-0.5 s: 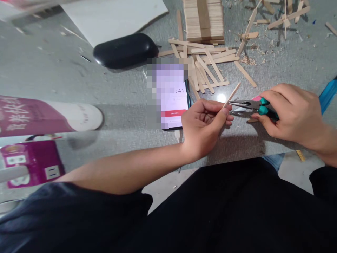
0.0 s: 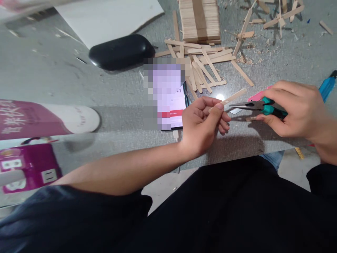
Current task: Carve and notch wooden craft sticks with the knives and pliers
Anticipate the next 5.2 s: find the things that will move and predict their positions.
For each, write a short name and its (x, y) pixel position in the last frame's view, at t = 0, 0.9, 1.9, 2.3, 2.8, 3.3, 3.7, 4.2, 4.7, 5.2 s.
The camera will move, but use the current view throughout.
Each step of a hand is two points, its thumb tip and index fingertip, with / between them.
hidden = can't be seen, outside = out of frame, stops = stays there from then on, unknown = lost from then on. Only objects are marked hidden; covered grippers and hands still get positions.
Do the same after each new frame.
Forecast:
green-handled needle-nose pliers: (264, 106) (262, 104) (260, 113) (261, 113) (277, 96) (271, 102) (267, 86) (264, 82) stops
wooden craft stick with a hole: (227, 100) (237, 115) (232, 120) (233, 119) (238, 126) (240, 120) (240, 118) (237, 115) (239, 125) (239, 129)
narrow wooden craft stick: (247, 119) (247, 119) (247, 119) (247, 119) (247, 119) (247, 119) (247, 119) (247, 119) (259, 110) (257, 120)
left hand: (231, 101)/(220, 108) (237, 111)/(228, 117) (234, 115)/(225, 123) (233, 115)/(225, 123) (230, 129)/(225, 135) (229, 123)/(228, 126) (232, 123)/(229, 124) (233, 120)/(228, 120) (234, 127)/(235, 125) (236, 132)/(238, 123)
right hand: (256, 116)/(259, 105) (257, 118)/(252, 105) (256, 123)/(254, 117) (254, 124)/(256, 114) (267, 112)/(270, 88) (263, 118)/(261, 91) (262, 95)/(263, 77) (255, 110)/(261, 96) (262, 104)/(259, 106) (244, 126)/(248, 126)

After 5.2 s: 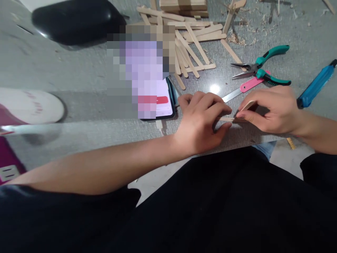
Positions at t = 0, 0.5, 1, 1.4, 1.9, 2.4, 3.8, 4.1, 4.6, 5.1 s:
green-handled needle-nose pliers: (258, 69) (258, 69) (258, 69) (258, 69) (263, 65) (256, 89) (272, 73) (255, 70) (254, 70) (261, 62)
wooden craft stick with a hole: (230, 119) (227, 122) (235, 119) (245, 115) (245, 115) (245, 115) (245, 115) (245, 115) (245, 115) (233, 112)
narrow wooden craft stick: (246, 107) (241, 116) (231, 119) (235, 117) hidden hidden hidden (206, 91) (234, 128) (228, 125)
left hand: (227, 123)/(229, 113) (226, 118)/(224, 121) (239, 123)/(237, 120) (238, 111)/(237, 115) (230, 102)/(235, 110) (227, 99)/(231, 107) (232, 100)/(228, 105) (220, 94)/(212, 96) (237, 130)/(238, 130) (223, 110)/(225, 109)
right hand: (235, 116)/(240, 116) (234, 119)/(237, 121) (230, 121)/(236, 121) (260, 97)/(259, 50) (263, 77)/(255, 60) (259, 101)/(246, 75) (267, 97)/(249, 52) (252, 84)/(249, 64) (251, 85)/(248, 66) (255, 76)/(258, 57)

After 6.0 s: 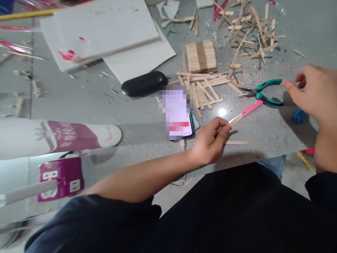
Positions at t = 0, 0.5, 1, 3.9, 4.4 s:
wooden craft stick with a hole: (232, 124) (226, 119) (220, 112) (228, 112) (223, 111)
blue utility knife: (300, 115) (322, 109) (259, 92) hidden (265, 130)
left hand: (229, 127)/(227, 132) (229, 125)/(233, 126) (224, 120)/(232, 121) (227, 118)/(227, 126) (225, 118)/(227, 124)
right hand: (284, 84)/(295, 82) (316, 110)/(330, 96) (249, 99)/(251, 96) unknown

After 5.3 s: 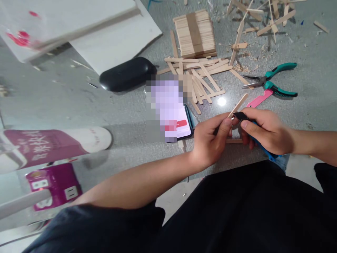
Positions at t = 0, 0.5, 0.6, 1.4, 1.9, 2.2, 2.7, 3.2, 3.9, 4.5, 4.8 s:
wooden craft stick with a hole: (234, 110) (239, 112) (240, 115) (251, 133) (253, 135) (254, 139) (256, 141) (255, 147) (251, 153) (250, 148) (250, 143)
blue utility knife: (255, 134) (257, 129) (257, 125) hidden hidden hidden hidden hidden hidden hidden hidden
left hand: (233, 119)/(238, 129) (232, 121)/(241, 113) (235, 125)/(246, 115) (241, 145)/(261, 134) (244, 149)/(259, 139) (242, 152)/(259, 141) (242, 152)/(257, 140) (240, 149)/(256, 139) (240, 148)/(258, 144) (240, 151)/(256, 143) (237, 146)/(251, 139)
right hand: (236, 124)/(236, 132) (241, 123)/(241, 131) (245, 126)/(245, 133) (252, 138)/(245, 143) (250, 145)/(250, 150) (251, 147)/(256, 151) (254, 149)/(257, 151) (256, 149)/(251, 142) (256, 153)/(251, 146) (253, 150)/(245, 145) (250, 146)/(246, 141)

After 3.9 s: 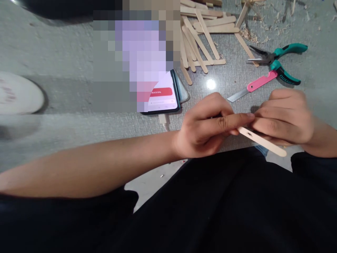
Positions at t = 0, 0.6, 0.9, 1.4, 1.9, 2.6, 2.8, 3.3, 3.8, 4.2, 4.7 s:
wooden craft stick with a hole: (253, 136) (252, 130) (252, 124) (251, 132) (247, 129) (248, 122) (249, 129) (245, 122) (248, 128) (245, 126) (246, 114)
left hand: (239, 129)/(263, 125) (238, 134)/(263, 124) (236, 128)/(255, 120) (238, 130)/(248, 125) (236, 131)/(237, 135) (236, 127)/(237, 133) (235, 130)/(239, 136) (236, 127)/(234, 135) (238, 130)/(237, 137) (238, 130)/(237, 136) (244, 124)/(243, 127)
right hand: (254, 137)/(249, 130) (251, 133)/(243, 128) (249, 129)/(245, 123) (249, 132)/(246, 129) (248, 129)/(245, 126) (251, 124)/(247, 122) (251, 129)/(247, 129) (245, 125)/(244, 123) (251, 130)/(247, 130) (246, 127)/(245, 126) (249, 120)/(245, 118)

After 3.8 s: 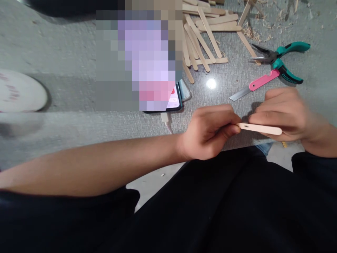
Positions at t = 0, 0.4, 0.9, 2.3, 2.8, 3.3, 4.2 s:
wooden craft stick with a hole: (251, 127) (247, 124) (249, 113) (261, 93) (259, 98) (255, 101) (259, 100)
blue utility knife: hidden hidden hidden (294, 89) (289, 100) (287, 100) (282, 92)
left hand: (240, 129)/(239, 135) (240, 128)/(239, 135) (246, 123)/(245, 126) unknown
right hand: (254, 128)/(249, 129) (248, 126)/(247, 125) (251, 118)/(247, 117) (276, 76)/(277, 90) (274, 78)/(272, 91) (264, 84)/(269, 98) (267, 89)/(262, 101)

